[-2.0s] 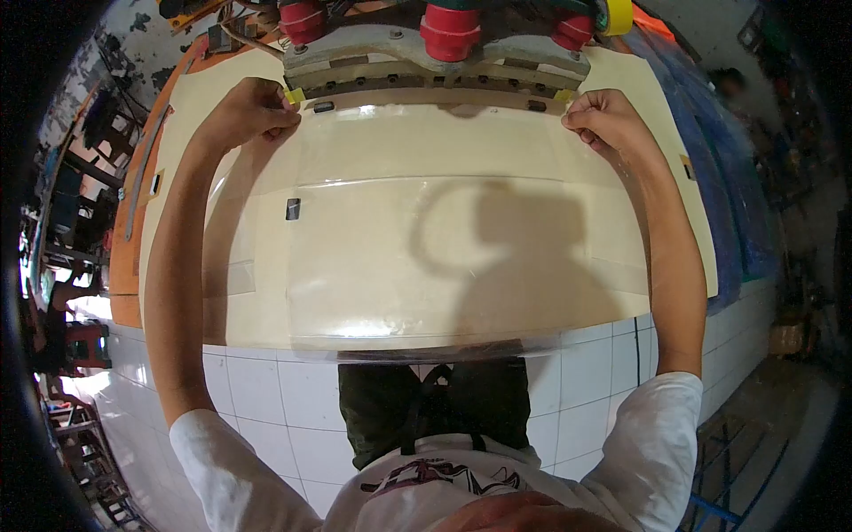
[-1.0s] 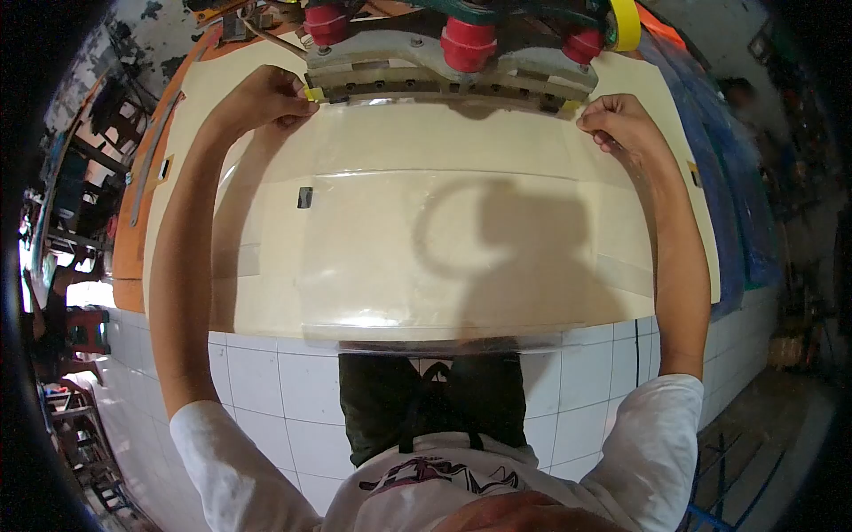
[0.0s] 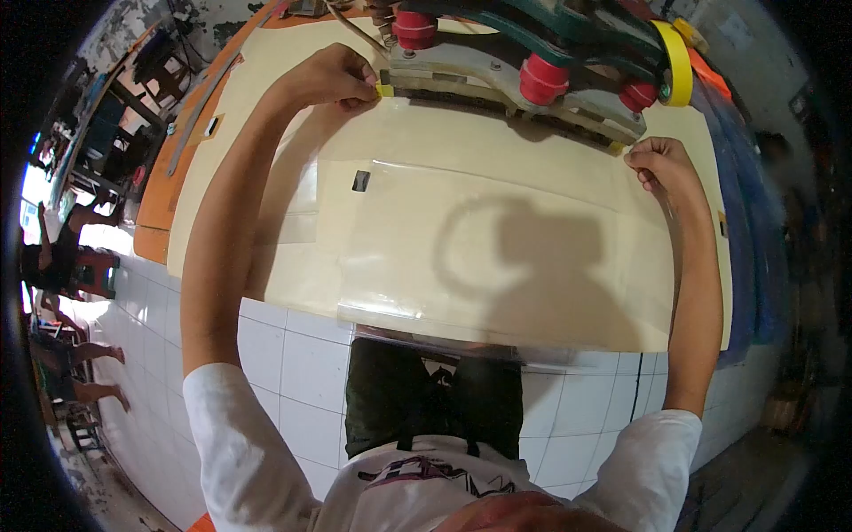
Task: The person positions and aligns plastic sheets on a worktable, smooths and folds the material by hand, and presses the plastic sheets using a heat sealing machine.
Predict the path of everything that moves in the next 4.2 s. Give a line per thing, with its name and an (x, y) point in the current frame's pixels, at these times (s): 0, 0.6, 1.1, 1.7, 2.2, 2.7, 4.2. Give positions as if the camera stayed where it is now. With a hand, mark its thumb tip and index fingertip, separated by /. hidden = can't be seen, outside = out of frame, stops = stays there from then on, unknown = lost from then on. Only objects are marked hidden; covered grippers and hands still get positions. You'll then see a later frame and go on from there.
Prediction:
left hand: (372, 92)/(364, 89) (368, 98)/(363, 93) (374, 99)/(366, 93) (369, 96)/(361, 94) (373, 99)/(364, 91) (367, 93)/(361, 92) (217, 171)/(231, 172)
right hand: (629, 157)/(636, 156) (627, 158)/(635, 156) (629, 157)/(636, 155) (627, 156)/(636, 155) (629, 157)/(634, 155) (629, 157)/(637, 155) (717, 303)/(713, 300)

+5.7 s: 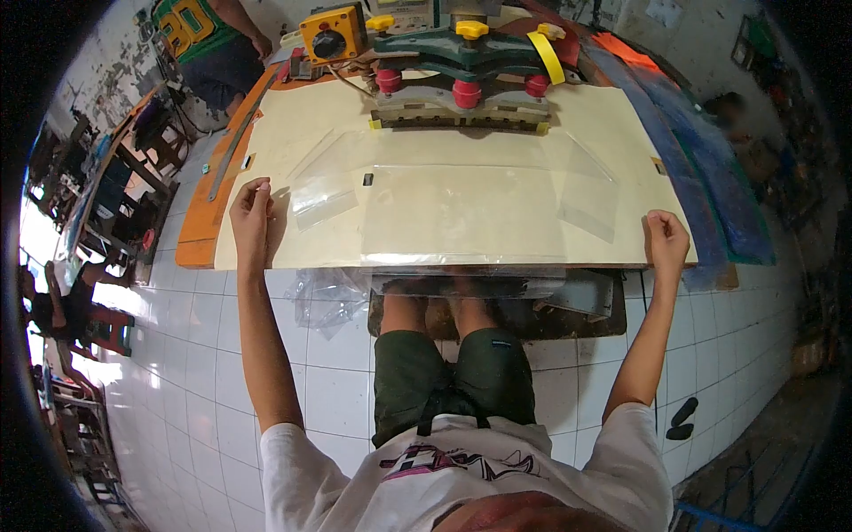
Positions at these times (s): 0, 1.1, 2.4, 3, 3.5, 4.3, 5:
clear plastic sheet with long strip: (463, 202) (452, 206) (510, 218) (527, 226) (542, 222) (487, 248) (555, 255)
left hand: (266, 184)/(270, 182) (320, 183)/(316, 164) (546, 174)/(532, 166) (454, 151)/(445, 153) (430, 145)/(426, 144) (524, 186)/(537, 168) (483, 212)/(482, 200)
right hand: (651, 212)/(652, 214) (572, 201)/(564, 193) (597, 173)/(602, 166) (667, 164)/(666, 170) (686, 162)/(685, 172) (565, 239)/(547, 242) (657, 157)/(661, 148)

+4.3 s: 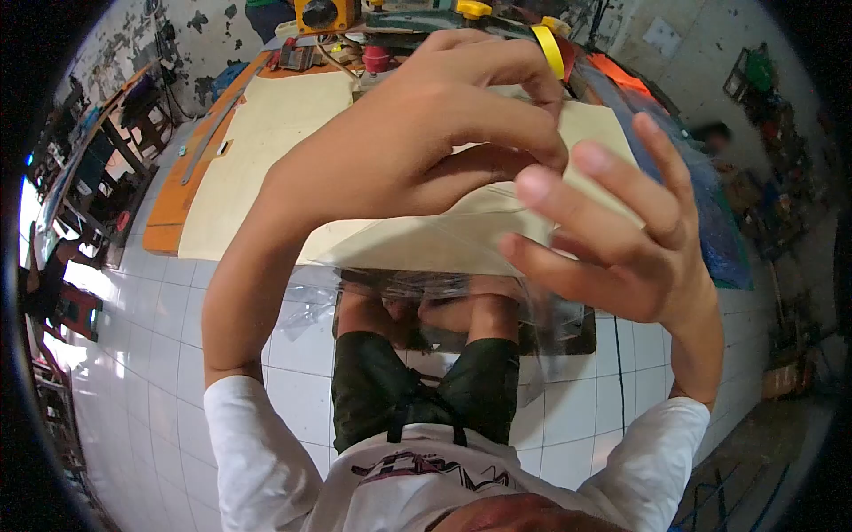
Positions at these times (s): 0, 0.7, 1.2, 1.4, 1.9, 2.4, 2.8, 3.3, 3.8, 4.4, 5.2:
clear plastic sheet with long strip: (466, 246) (539, 261) (472, 205) (448, 198) (455, 209) (462, 222) (465, 215) (458, 212) (453, 214) (453, 213) (455, 219)
left hand: (518, 169)/(536, 149) (466, 203)/(464, 191) (364, 118)/(361, 115) (317, 120)/(323, 114) (315, 130)/(323, 125) (355, 156)/(360, 135) (388, 226)/(397, 187) (387, 221)/(393, 186) (285, 167)/(267, 145) (269, 159)/(263, 138) (505, 234)/(490, 190)
right hand: (559, 237)/(541, 236) (662, 158)/(665, 150) (634, 160)/(636, 160) (640, 160)/(640, 158) (646, 182)/(642, 178) (665, 197)/(666, 189) (628, 152)/(628, 135) (571, 195)/(569, 157) (529, 223)/(541, 189) (519, 228)/(531, 191) (530, 222)/(551, 175)

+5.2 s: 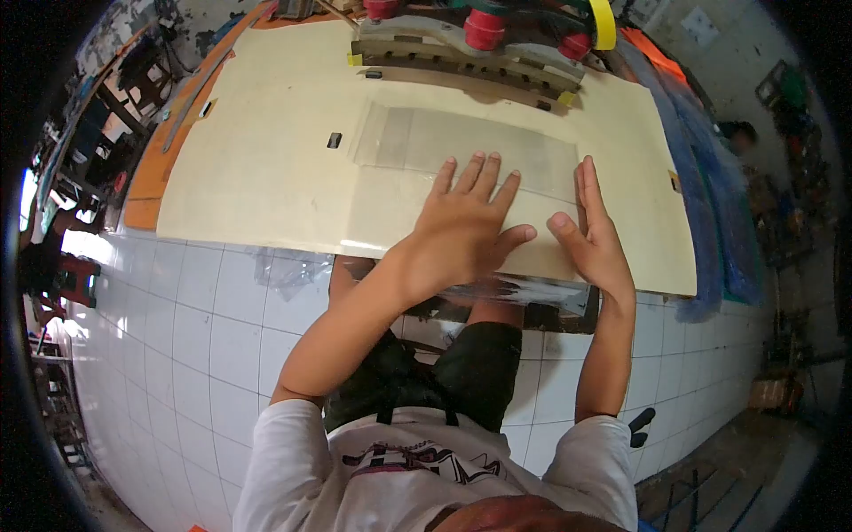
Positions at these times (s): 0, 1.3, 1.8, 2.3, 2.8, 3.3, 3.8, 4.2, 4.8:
clear plastic sheet with long strip: (466, 197) (723, 214) (717, 146) (714, 188) stops
left hand: (525, 231)/(512, 174) (517, 243)/(521, 197) (522, 225)/(526, 203) (529, 240)/(524, 202) (520, 252)/(520, 211) stops
right hand: (554, 216)/(585, 163) (774, 229)/(768, 225) (735, 158)/(731, 153) (735, 222)/(743, 224) (737, 258)/(743, 259) (745, 255)/(747, 260) (739, 261)/(740, 265) (738, 265)/(741, 265) (741, 257)/(743, 261)

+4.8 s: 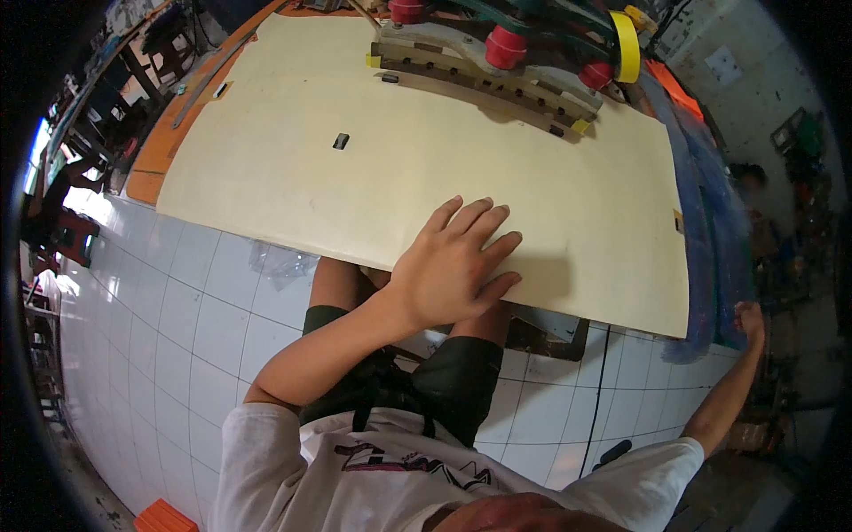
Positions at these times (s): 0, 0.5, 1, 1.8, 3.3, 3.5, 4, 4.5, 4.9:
clear plastic sheet: hidden (770, 275) (770, 246) (573, 145) (503, 269) (501, 285) (491, 301) (526, 284) (518, 273)
left hand: (510, 278)/(516, 239) (507, 280)/(515, 242) (502, 287)/(518, 257) outside (349, 322)/(405, 314) (375, 312)/(405, 312) (407, 315)/(415, 321) (314, 285)/(322, 303) (298, 295)/(294, 275)
right hand: (735, 303)/(737, 306) (791, 268)/(793, 271) (810, 248)/(831, 224) (706, 95)/(700, 3) (562, 362)/(553, 361) (573, 365)/(569, 367) (590, 365)/(578, 369) (638, 329)/(622, 336) (618, 317)/(601, 325)

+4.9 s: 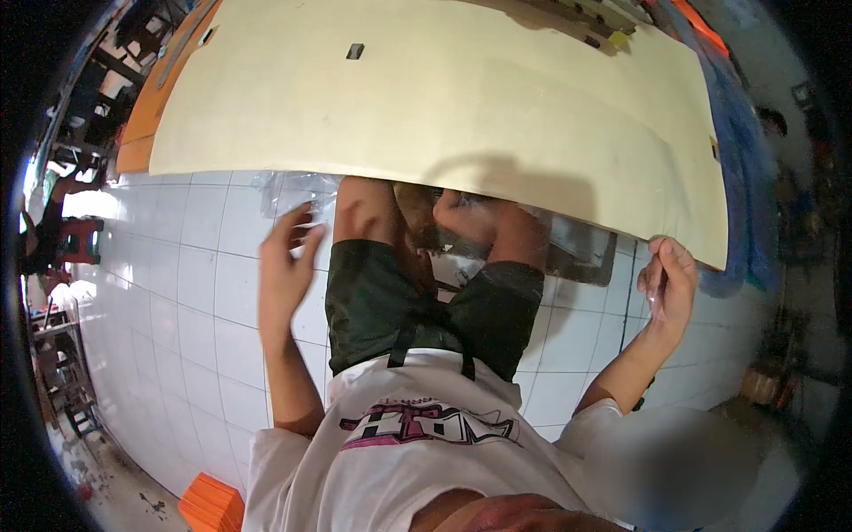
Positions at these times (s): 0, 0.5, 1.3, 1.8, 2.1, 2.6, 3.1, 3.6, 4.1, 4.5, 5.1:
clear plastic sheet: (566, 186) (573, 187) (509, 153) (510, 108) (493, 105) (487, 97) (462, 95) (455, 98) stops
left hand: (319, 228)/(312, 207) (464, 240)/(476, 229) (420, 252)/(411, 224) (366, 176)/(335, 147) (339, 156)/(300, 122) (394, 4)/outside (388, 12)/(379, 18) (384, 9)/(367, 18) (385, 12)/(385, 10) stops
right hand: (671, 239)/(653, 246) (686, 244)/(666, 249) (634, 267)/(611, 236) (634, 207)/(642, 192) (643, 178)/(632, 161) (598, 65)/(600, 59) (598, 70)/(593, 63) stops

